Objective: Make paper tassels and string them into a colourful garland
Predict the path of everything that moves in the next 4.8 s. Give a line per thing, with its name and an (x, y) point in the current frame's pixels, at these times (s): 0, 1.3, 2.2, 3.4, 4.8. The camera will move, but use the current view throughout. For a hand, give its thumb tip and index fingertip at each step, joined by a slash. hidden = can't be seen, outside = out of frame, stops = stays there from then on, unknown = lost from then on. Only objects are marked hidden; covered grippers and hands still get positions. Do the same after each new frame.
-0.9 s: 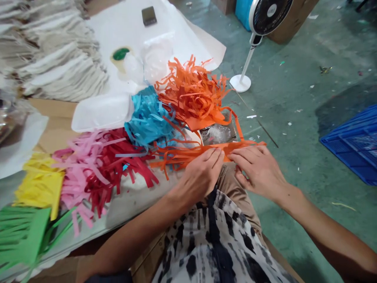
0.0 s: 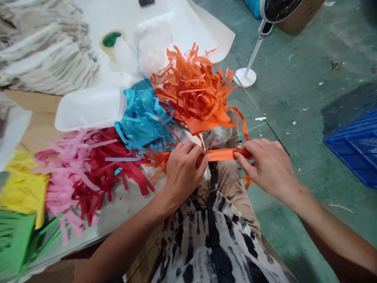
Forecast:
left hand: (206, 153)/(202, 159) (215, 164)/(227, 159) (221, 160)/(221, 159) (214, 157)/(221, 157) (213, 152)/(209, 154)
right hand: (237, 154)/(243, 157) (248, 177)/(236, 165) (239, 162)/(236, 158) (239, 163)/(231, 161) (240, 154)/(244, 157)

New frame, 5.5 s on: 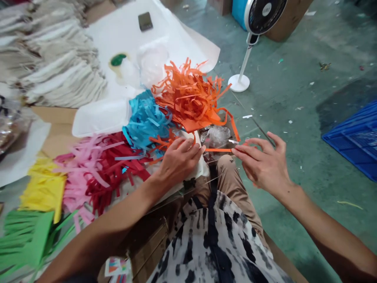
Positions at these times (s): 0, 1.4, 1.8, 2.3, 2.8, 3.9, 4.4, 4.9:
orange fringed tissue paper tassel: (218, 150) hidden hidden hidden outside outside outside outside
left hand: (199, 155)/(207, 152) (225, 207)/(227, 203) (207, 203)/(207, 199) (160, 195)/(166, 193) (105, 183)/(114, 171) (114, 198)/(121, 198) (125, 203)/(121, 189) (134, 202)/(134, 188)
right hand: (242, 158)/(229, 156) (239, 191)/(225, 192) (203, 186)/(206, 188) (156, 180)/(165, 186) (113, 120)/(115, 119) (110, 193)/(121, 191) (129, 199)/(125, 199) (139, 194)/(141, 186)

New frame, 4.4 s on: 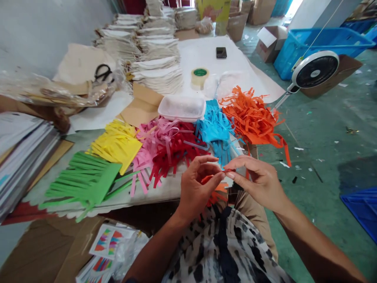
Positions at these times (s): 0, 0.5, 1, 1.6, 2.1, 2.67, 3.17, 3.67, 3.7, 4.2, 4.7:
orange fringed tissue paper tassel: (217, 186) (233, 191) (257, 199) (317, 173) (334, 128) (292, 123) (292, 123) hidden hidden hidden hidden
orange fringed tissue paper sheet: hidden hidden hidden hidden hidden hidden hidden (255, 129) (254, 129) (255, 121) (254, 120)
left hand: (226, 174)/(219, 164) (236, 176)/(228, 166) (249, 176)/(246, 187) (274, 184)/(263, 187) (260, 144)/(265, 143) (243, 120)/(252, 114) (247, 131)/(254, 122) (242, 130)/(254, 118) (243, 130)/(254, 118) (247, 119)/(250, 119) (245, 117)/(247, 120)
right hand: (227, 173)/(225, 171) (238, 172)/(234, 167) (262, 163)/(261, 170) (318, 153)/(302, 161) (294, 148)/(290, 140) (263, 152)/(260, 145) unknown

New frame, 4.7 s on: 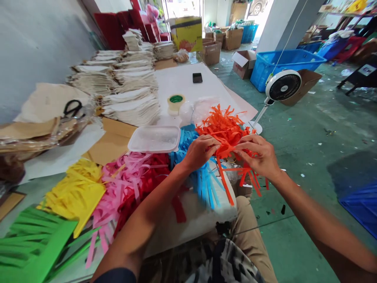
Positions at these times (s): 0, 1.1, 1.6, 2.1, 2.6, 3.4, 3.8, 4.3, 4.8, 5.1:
orange fringed tissue paper sheet: (229, 149) (373, 188) (315, 223) (306, 226) (284, 204) (240, 224) (233, 223) (239, 219) (235, 218) (233, 212)
left hand: (220, 147)/(222, 148) (232, 153)/(232, 155) (317, 251)/(336, 240) (299, 230)/(310, 234) (253, 193)/(262, 170) (226, 261)/(238, 228) (225, 244)/(238, 227) (231, 234)/(239, 221) (226, 231)/(228, 226) (222, 217)/(221, 222)
right hand: (236, 151)/(233, 151) outside (314, 199)/(321, 199) (304, 220)/(305, 196) (310, 211)/(295, 191) (256, 227)/(244, 225) (251, 217)/(240, 201) (325, 236)/(312, 189) (260, 230)/(251, 221) (250, 217)/(254, 222)

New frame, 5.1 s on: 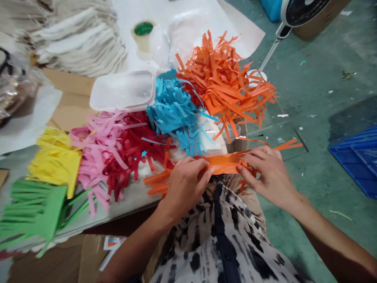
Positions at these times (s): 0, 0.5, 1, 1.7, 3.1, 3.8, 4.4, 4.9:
orange fringed tissue paper sheet: (221, 164) (220, 163) (224, 161) (218, 164) (225, 165) (227, 164) (236, 168) (233, 169)
left hand: (210, 169)/(208, 173) (208, 163)/(204, 162) (214, 175)/(227, 170) (194, 174)/(210, 175) (212, 166)/(209, 171) (221, 171)/(230, 170) (235, 184)/(240, 172) (225, 178)/(223, 176)
right hand: (239, 166)/(243, 170) (233, 159)/(238, 163) (233, 157)/(241, 161) (244, 181)/(229, 172) (239, 163)/(244, 164) (242, 175)/(229, 170) (247, 177)/(239, 173) (250, 170)/(247, 168)

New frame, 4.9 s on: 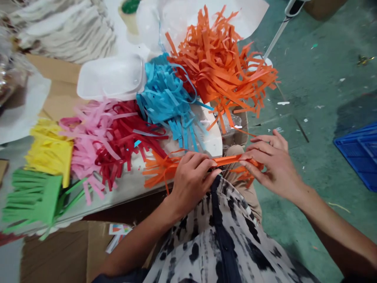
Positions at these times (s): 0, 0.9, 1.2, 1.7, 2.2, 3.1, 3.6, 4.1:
orange fringed tissue paper sheet: (226, 160) (221, 160) (227, 159) (228, 158) (225, 157) (225, 176) (205, 196) (179, 195)
left hand: (218, 169)/(216, 167) (203, 159)/(205, 160) (213, 167)/(221, 164) (223, 160)/(222, 161) (212, 156)/(208, 160) (219, 180)/(222, 179) (221, 199)/(216, 192) (177, 166)/(183, 153)
right hand: (244, 161)/(241, 160) (246, 165)/(234, 162) (245, 165)/(238, 161) (237, 157)/(238, 155) (236, 154)/(241, 154) (239, 175)/(231, 178) (231, 174)/(217, 180) (173, 147)/(181, 163)

